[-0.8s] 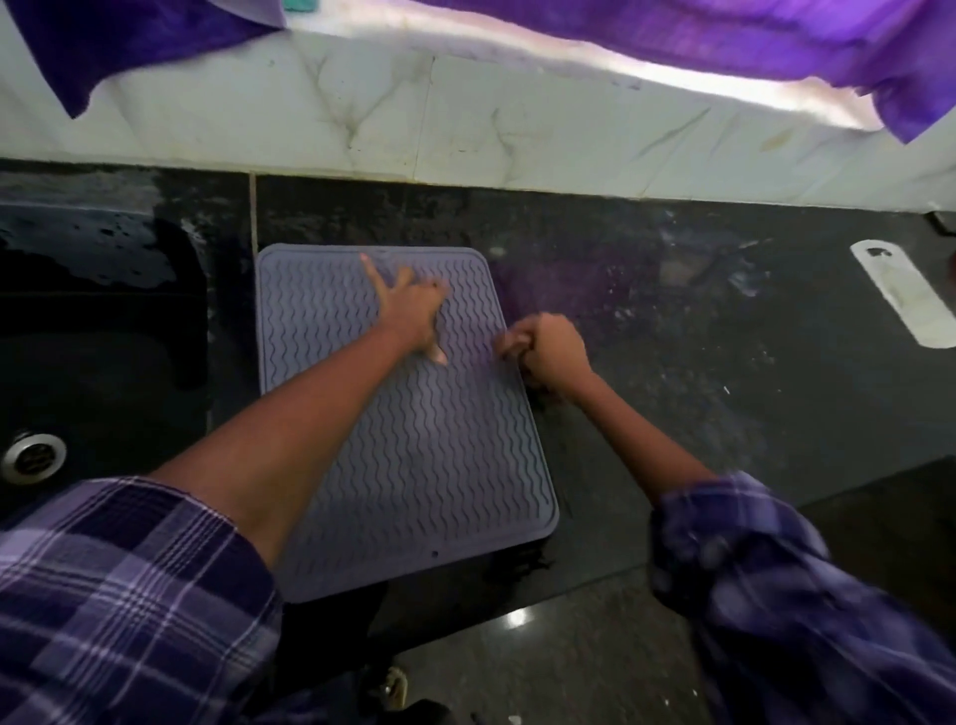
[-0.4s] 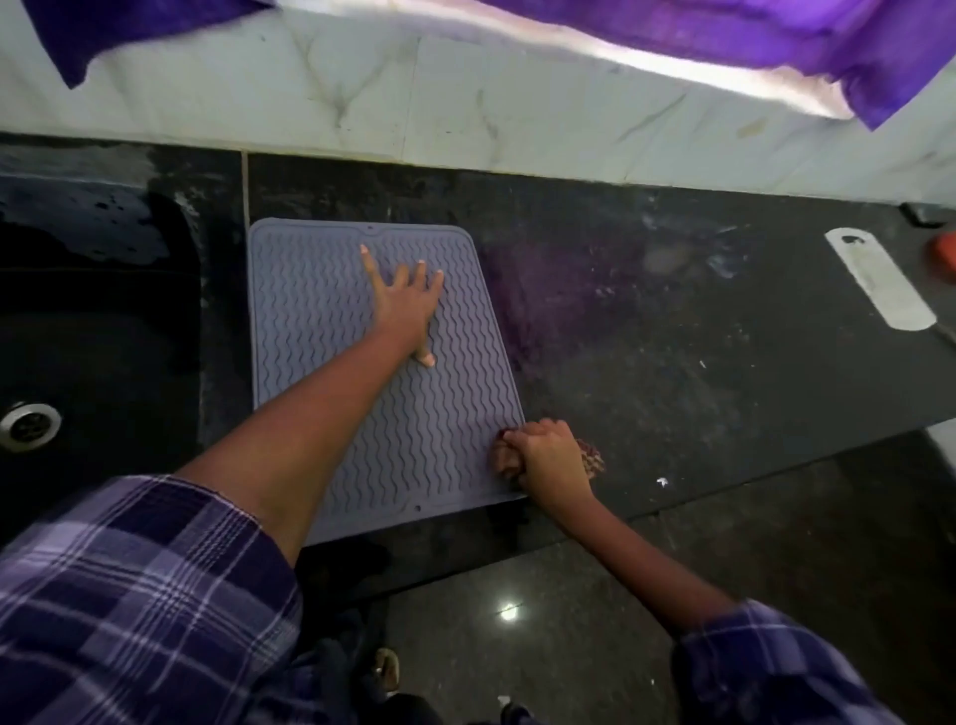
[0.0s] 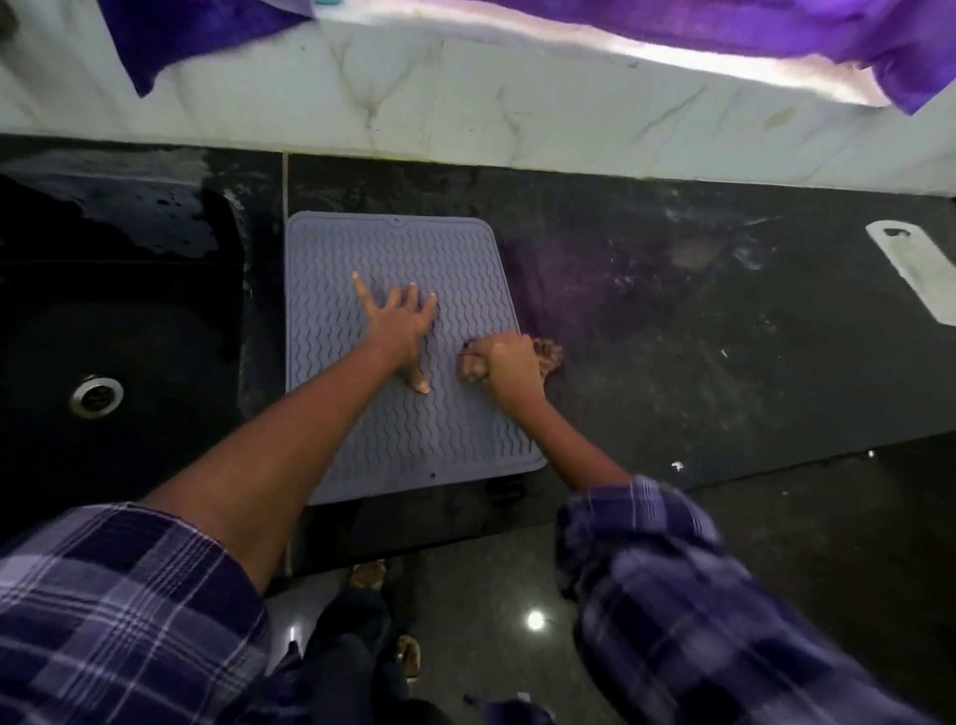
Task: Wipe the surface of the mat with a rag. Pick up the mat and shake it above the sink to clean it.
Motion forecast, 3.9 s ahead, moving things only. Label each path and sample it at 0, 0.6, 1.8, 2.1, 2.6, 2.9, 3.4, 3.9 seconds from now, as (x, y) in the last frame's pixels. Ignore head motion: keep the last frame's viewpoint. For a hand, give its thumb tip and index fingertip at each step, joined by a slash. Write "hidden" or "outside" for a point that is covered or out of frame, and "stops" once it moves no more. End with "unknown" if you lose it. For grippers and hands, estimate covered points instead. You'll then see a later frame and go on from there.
gray silicone drying mat: (406, 344) (406, 344) (415, 360) (415, 366) (407, 335) (25, 43) outside outside
brown checkered rag: (511, 359) (526, 465) (618, 330) stops
left hand: (428, 392)/(427, 292) (424, 386)/(411, 304) (323, 235)/(319, 203) (310, 221)/(310, 197) (182, 135)/(184, 111) unknown
right hand: (479, 366)/(471, 361) (516, 495)/(496, 476) (476, 238)/(490, 218) (468, 208)/(476, 213) (446, 99)/(444, 104) outside outside outside

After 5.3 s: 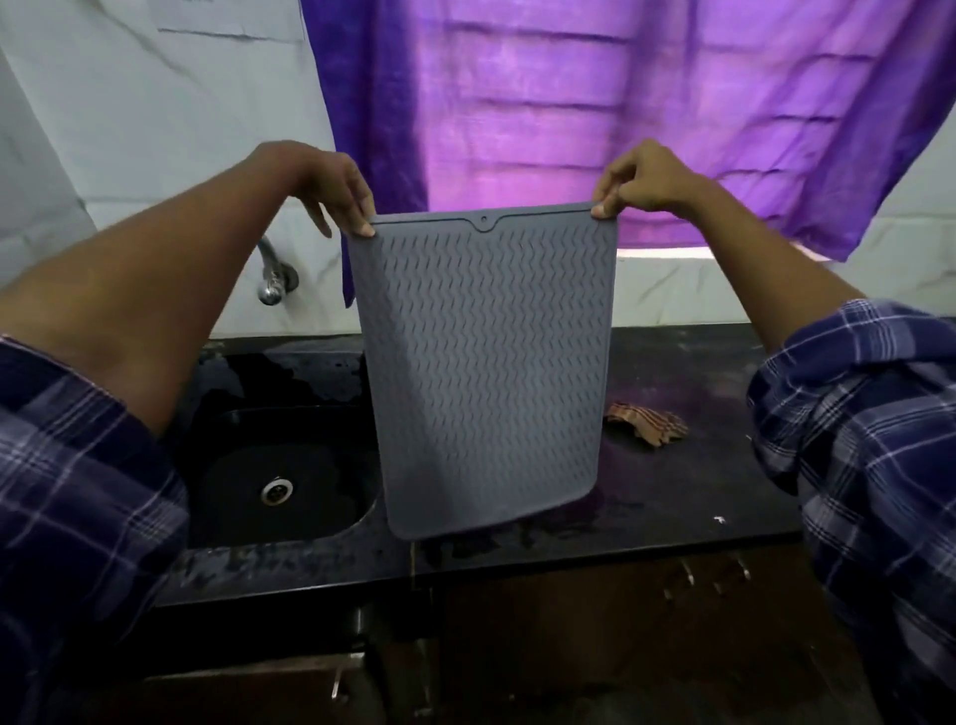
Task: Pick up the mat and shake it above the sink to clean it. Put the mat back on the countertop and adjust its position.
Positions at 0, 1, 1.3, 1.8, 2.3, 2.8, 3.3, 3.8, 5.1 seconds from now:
gray silicone drying mat: (490, 374) (497, 438) (496, 443) (493, 434) (488, 413) stops
left hand: (363, 239)/(367, 231) (416, 342)/(415, 337) (420, 348)/(419, 343) (423, 356)/(420, 356) (451, 485)/(444, 475) (430, 490)/(432, 492) (434, 488)/(436, 490) (437, 490)/(435, 486) (501, 445)/(493, 432)
right hand: (608, 219)/(600, 205) (528, 325)/(527, 325) (529, 331)/(528, 331) (524, 362)/(527, 354) (544, 460)/(547, 450) (563, 476)/(553, 475) (554, 483)/(542, 475) (558, 487)/(553, 482) (636, 417)/(639, 396)

